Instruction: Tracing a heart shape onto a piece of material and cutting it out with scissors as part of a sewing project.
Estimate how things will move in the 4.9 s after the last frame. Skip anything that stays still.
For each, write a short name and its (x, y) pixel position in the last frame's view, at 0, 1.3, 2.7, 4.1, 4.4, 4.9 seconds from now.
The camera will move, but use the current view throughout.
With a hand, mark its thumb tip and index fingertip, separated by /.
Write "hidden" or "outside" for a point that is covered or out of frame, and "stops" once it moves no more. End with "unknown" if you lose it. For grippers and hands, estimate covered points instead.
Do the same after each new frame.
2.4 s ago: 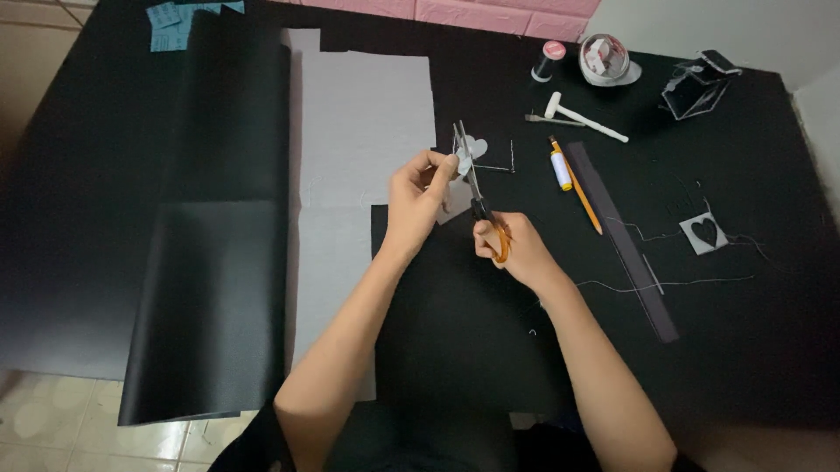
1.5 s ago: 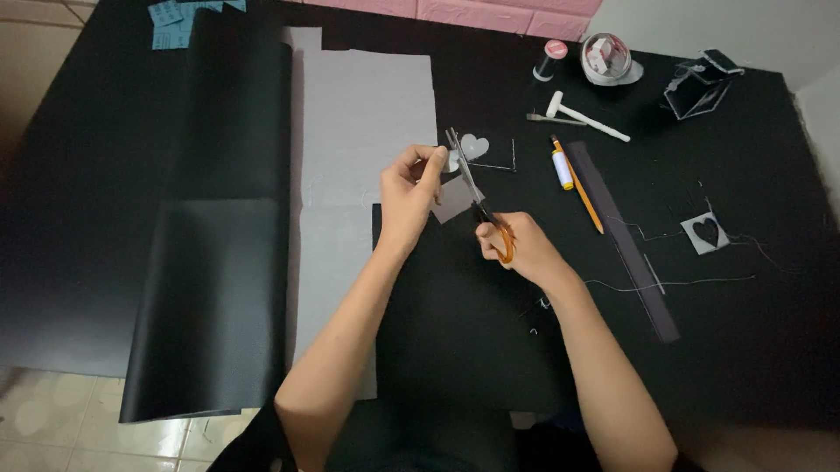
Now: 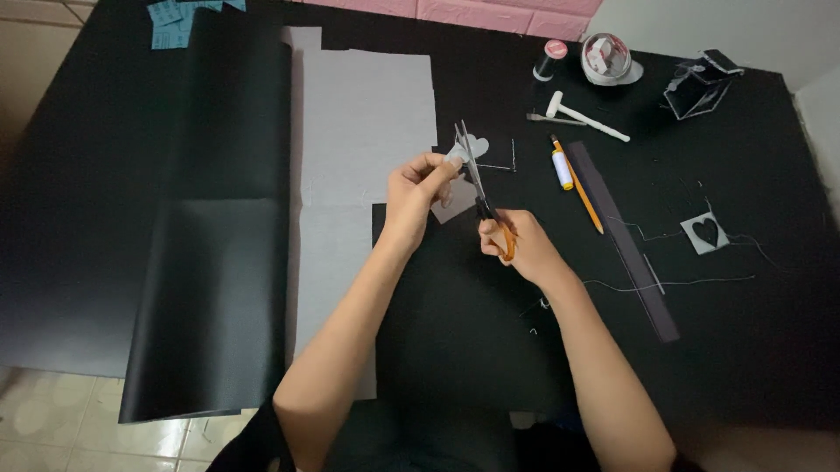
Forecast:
left hand: (457, 161)/(459, 171) (451, 157)/(452, 163) (443, 153)/(445, 161) (455, 155)/(454, 149) (457, 154)/(459, 155) (457, 155)/(458, 157)

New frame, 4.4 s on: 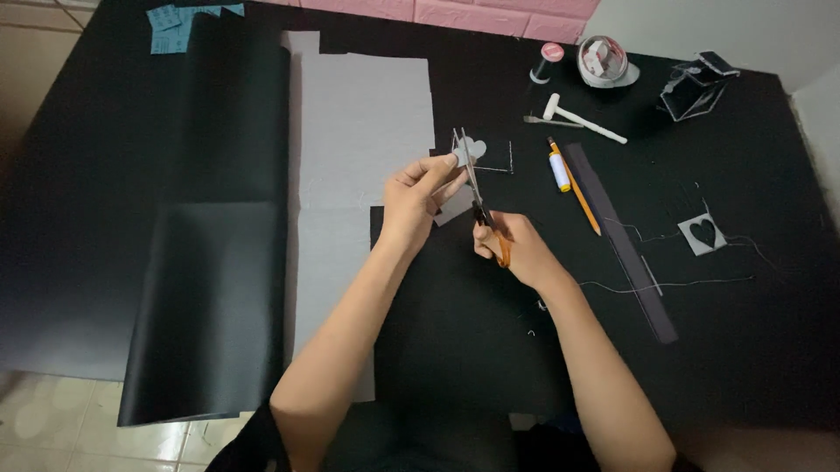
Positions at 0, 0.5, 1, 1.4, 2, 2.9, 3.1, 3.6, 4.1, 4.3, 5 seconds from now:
orange-handled scissors: (476, 203) (476, 200) (476, 201) (476, 200) (476, 200) (514, 190) (536, 177) (544, 172) (545, 173) (547, 172) (484, 216)
small gray heart cutout: (461, 156) (462, 156) (460, 155) (460, 154) (454, 156) (440, 151) (445, 162) (437, 173) (429, 184) (426, 188) hidden
gray material scrap with cut notches: (454, 206) (454, 206) (454, 206) (454, 206) (454, 206) (454, 206) (454, 206) (454, 206) (454, 206) (454, 206) (452, 188)
left hand: (455, 156)/(457, 157) (455, 157)/(456, 159) (455, 156)/(456, 158) (452, 156)/(456, 161) (448, 154)/(449, 157) (425, 153)/(435, 158) (444, 164)/(446, 164) (480, 217)/(483, 214) (485, 211)/(489, 205) (439, 179)/(444, 174) (445, 208)/(432, 177)
right hand: (465, 227)/(480, 246) (468, 226)/(479, 247) (468, 225)/(480, 248) (467, 224)/(483, 249) (468, 230)/(489, 252) (495, 208)/(514, 231) (512, 193)/(532, 218) (521, 188)/(535, 212) (521, 187)/(534, 213) (524, 185)/(536, 210) (500, 245)/(499, 222)

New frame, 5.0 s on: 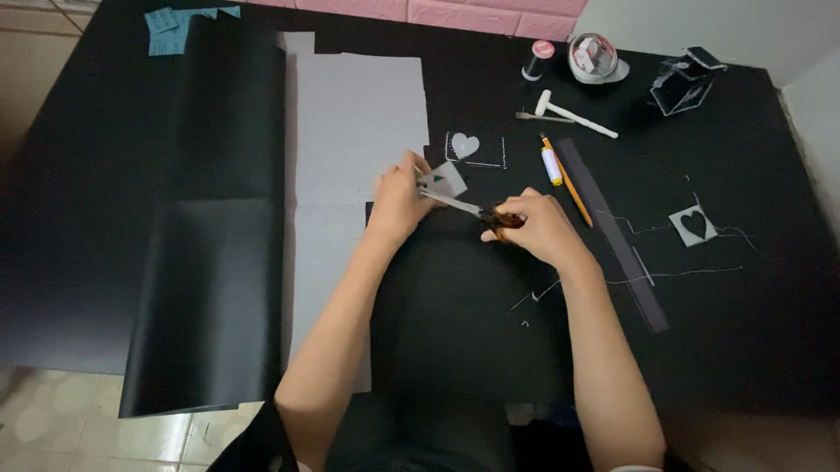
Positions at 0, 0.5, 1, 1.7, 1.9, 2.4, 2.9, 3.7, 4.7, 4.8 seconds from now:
orange-handled scissors: (478, 211) (505, 180) (551, 162) (552, 162) (554, 162) (501, 187) (481, 191) stops
gray material scrap with cut notches: (444, 181) (427, 145) (433, 147) (398, 153) stops
small gray material piece: hidden hidden hidden hidden (468, 168) (460, 152) (460, 151) (463, 152) stops
left hand: (439, 204)/(426, 174) (421, 155)/(413, 157) (418, 155)/(408, 146) (464, 179)/(461, 176) (470, 169)/(469, 170) (456, 155)/(457, 151) (456, 162)/(457, 161) (457, 160)/(459, 158) stops
right hand: (494, 239)/(493, 217) (499, 197)/(516, 201) (506, 183)/(515, 182) (514, 180)/(523, 180) (513, 178)/(521, 178) (488, 195)/(487, 218) (461, 214)/(481, 234) (464, 214)/(483, 230) (469, 208)/(479, 234) (470, 209)/(480, 235)

